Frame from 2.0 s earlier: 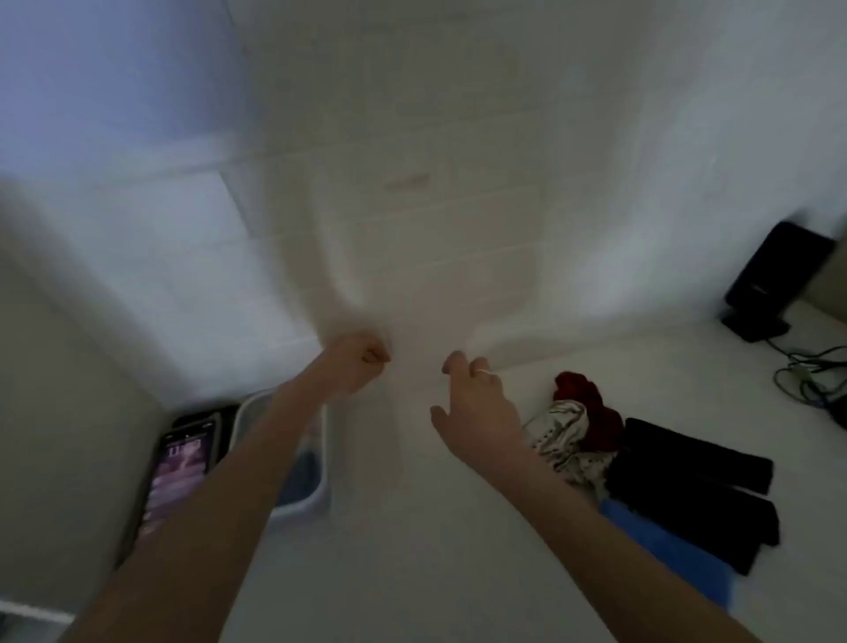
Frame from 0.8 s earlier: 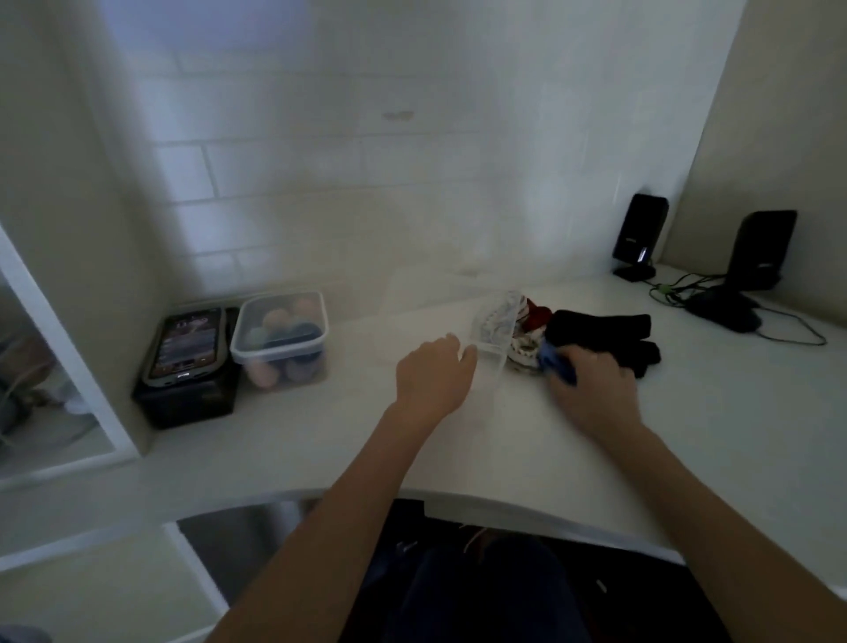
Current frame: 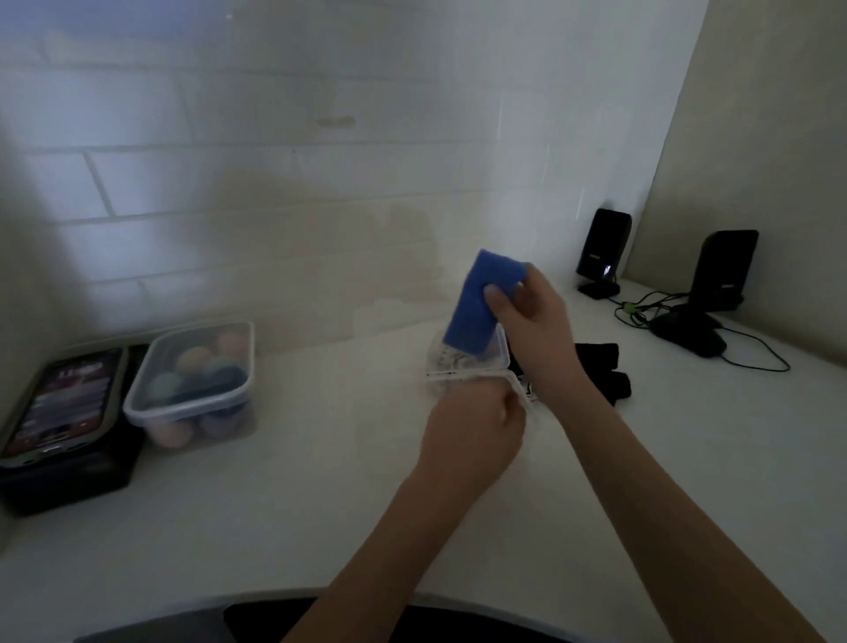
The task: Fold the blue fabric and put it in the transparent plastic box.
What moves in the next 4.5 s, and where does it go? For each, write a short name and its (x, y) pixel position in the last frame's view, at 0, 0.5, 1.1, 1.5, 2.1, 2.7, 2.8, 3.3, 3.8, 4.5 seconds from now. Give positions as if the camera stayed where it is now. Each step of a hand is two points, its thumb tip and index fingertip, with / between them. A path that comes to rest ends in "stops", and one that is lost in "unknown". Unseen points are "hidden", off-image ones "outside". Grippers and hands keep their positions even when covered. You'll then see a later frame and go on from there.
blue fabric band: (482, 301) (408, 336) (396, 338) (389, 319) (414, 325) (424, 331) (424, 331) (425, 332) (424, 342) (394, 391)
transparent plastic box with hinged lid: (476, 404) (437, 416) stops
left hand: (513, 388)/(504, 407) (399, 322)/(417, 317) (397, 313)/(419, 324) (398, 318)/(418, 308) (414, 338)/(430, 318) (418, 343)/(442, 324) (417, 343)/(441, 326) (436, 320)/(449, 332) (420, 311)/(428, 332) (348, 329)/(348, 353)
right hand: (487, 286)/(490, 278) (408, 340)/(402, 324) (409, 352)/(397, 350) (392, 354)/(391, 332) (417, 299)/(421, 311) (426, 300)/(429, 314) (426, 298)/(430, 313) (428, 300)/(440, 291) (427, 302)/(425, 315) (396, 371)/(411, 364)

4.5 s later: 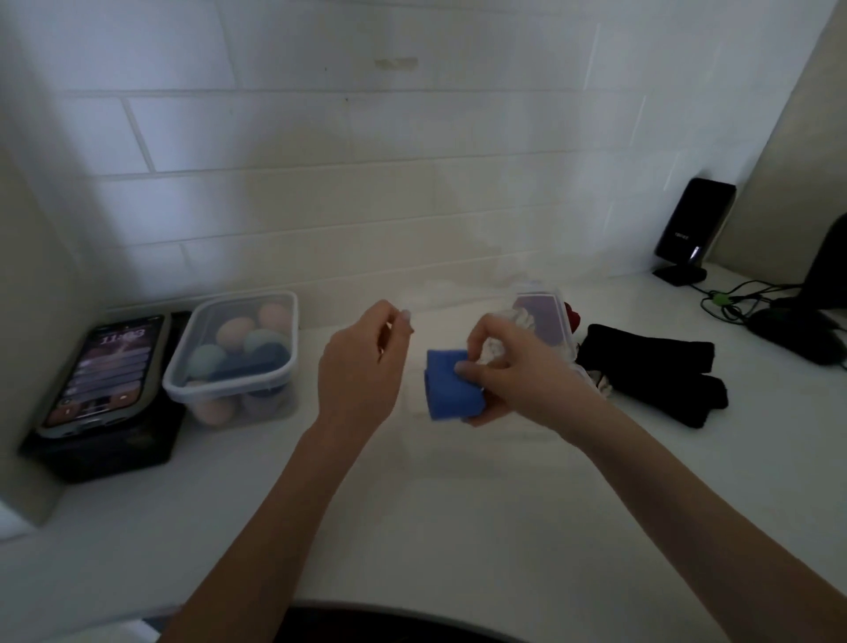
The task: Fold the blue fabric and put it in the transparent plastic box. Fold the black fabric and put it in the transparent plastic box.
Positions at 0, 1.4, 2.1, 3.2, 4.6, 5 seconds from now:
blue fabric band: (451, 384) (428, 438) stops
black fabric band: (646, 391) (646, 391) (646, 391) (640, 379) (521, 298) (507, 307)
left hand: (401, 311)/(400, 337) (409, 356)/(405, 380) (407, 355)/(401, 378) (409, 350)/(405, 377) (522, 320)/(528, 308) (522, 326)/(516, 301)
right hand: (453, 362)/(471, 355) (435, 418)/(421, 404) (429, 440)/(420, 413) (592, 367)/(627, 336) (549, 261)/(524, 242) (543, 280)/(503, 240)

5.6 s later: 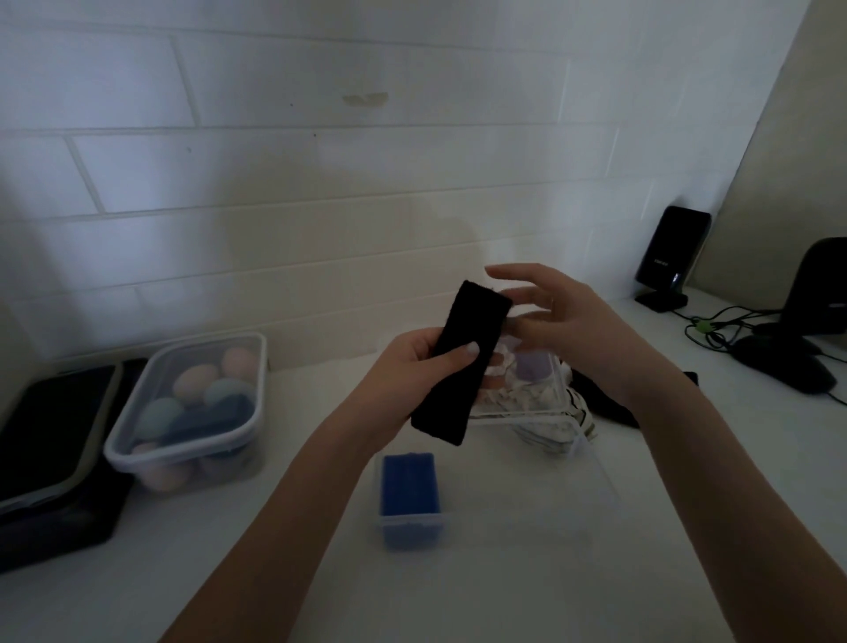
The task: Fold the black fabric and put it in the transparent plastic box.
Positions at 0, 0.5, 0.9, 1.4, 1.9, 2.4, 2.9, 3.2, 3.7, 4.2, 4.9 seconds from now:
black fabric band: (462, 362) (478, 358) (478, 304) (422, 332) (468, 351) (483, 359) (472, 352) (472, 370) (472, 420) (473, 480) (456, 501)
left hand: (478, 347)/(493, 339) (491, 368)/(494, 363) (444, 329)/(414, 343) (429, 317)/(442, 307) (470, 364)/(496, 353) (470, 352)/(498, 350) (475, 363)/(480, 339) (460, 310)/(474, 336) (464, 359)/(452, 379) (411, 469)/(431, 450) (420, 480)/(449, 462)
right hand: (503, 321)/(485, 275) (498, 293)/(482, 285) (488, 292)/(482, 271) (428, 383)/(411, 362) (462, 318)/(456, 307) (469, 331)/(472, 315) (467, 308)/(475, 312) (463, 310)/(469, 328) (475, 351)/(485, 351) (478, 453)/(487, 435) (468, 484)/(444, 459)

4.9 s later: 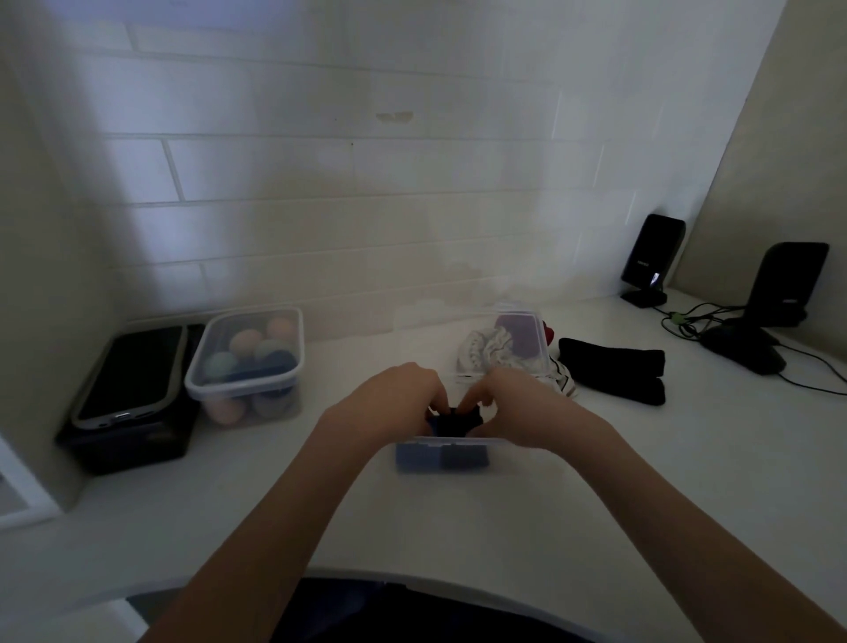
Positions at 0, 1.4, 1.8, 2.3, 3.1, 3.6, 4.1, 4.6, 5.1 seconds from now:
black fabric band: (615, 381) (615, 381) (604, 368) (596, 335) (490, 276) (456, 318) (449, 298) (468, 304) (467, 309)
left hand: (431, 420)/(454, 410) (395, 351)/(425, 343) (379, 360)/(398, 349) (378, 359)/(397, 350) (487, 313)/(486, 304) (442, 311)/(451, 273) (444, 281)/(466, 285) (468, 323)/(481, 299) (465, 312)/(481, 299)
right hand: (469, 425)/(450, 408) (490, 360)/(480, 366) (566, 361)/(588, 338) (595, 323)/(589, 328) (493, 276)/(492, 261) (454, 339)/(453, 310) (450, 319)/(450, 300) (469, 295)/(479, 309) (469, 301)/(477, 313)

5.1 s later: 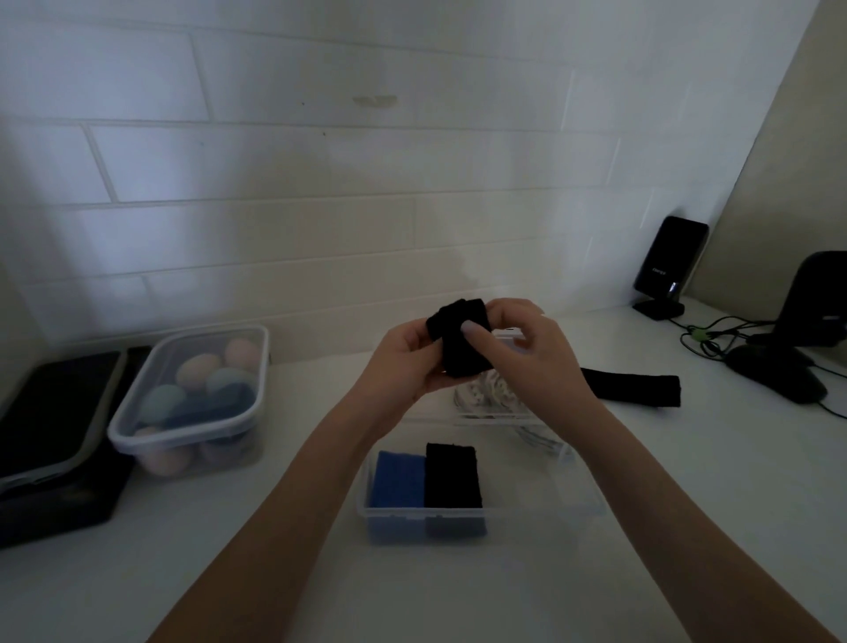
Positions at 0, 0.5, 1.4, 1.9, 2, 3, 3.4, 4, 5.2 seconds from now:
black fabric band: (461, 337) (466, 342) (478, 351) (494, 385) (494, 407) (500, 490) (497, 493) (497, 496) (504, 490)
left hand: (459, 338)/(478, 324) (460, 347)/(484, 341) (488, 347)/(505, 353) (491, 358)/(494, 366) (487, 380)/(493, 391) (451, 462)/(489, 456) (442, 466)/(482, 466) (451, 464)/(476, 475) (397, 419)/(442, 435)
right hand: (462, 327)/(473, 340) (465, 334)/(485, 334) (480, 323)/(487, 307) (492, 340)/(514, 350) (498, 366)/(510, 375) (499, 461)/(496, 457) (495, 505)/(478, 466) (483, 527)/(480, 482) (606, 404)/(604, 377)

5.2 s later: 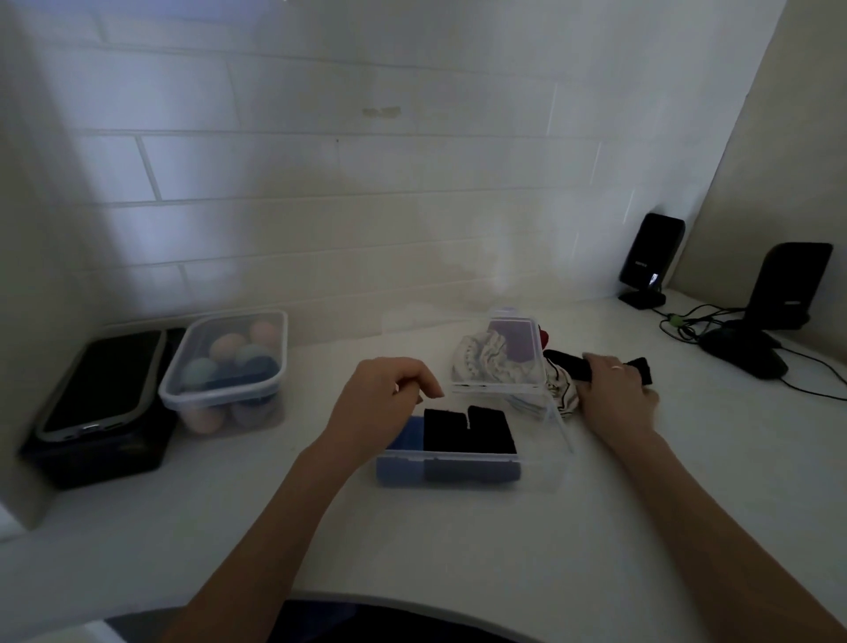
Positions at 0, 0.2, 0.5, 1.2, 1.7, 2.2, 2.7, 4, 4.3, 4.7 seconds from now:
black fabric band: (597, 367) (600, 371) (622, 331) (530, 338) (522, 345) (535, 319) (485, 332) (533, 381) (538, 421) (528, 441)
left hand: (402, 383)/(440, 395) (408, 381)/(444, 396) (433, 357)/(471, 360) (518, 351)/(519, 320) (519, 368)/(517, 336) (494, 327)/(468, 334) (485, 322)/(506, 320) (532, 381)/(525, 396) (530, 410)/(503, 413) (513, 434)/(517, 423)
right hand: (587, 379)/(587, 356) (582, 372)/(591, 369) (622, 331)/(631, 327) (514, 342)/(519, 304) (525, 338)/(519, 320) (525, 336)/(528, 319) (486, 367)/(481, 350) (531, 345)/(549, 351) (527, 391)/(535, 387) (514, 411)/(511, 407)

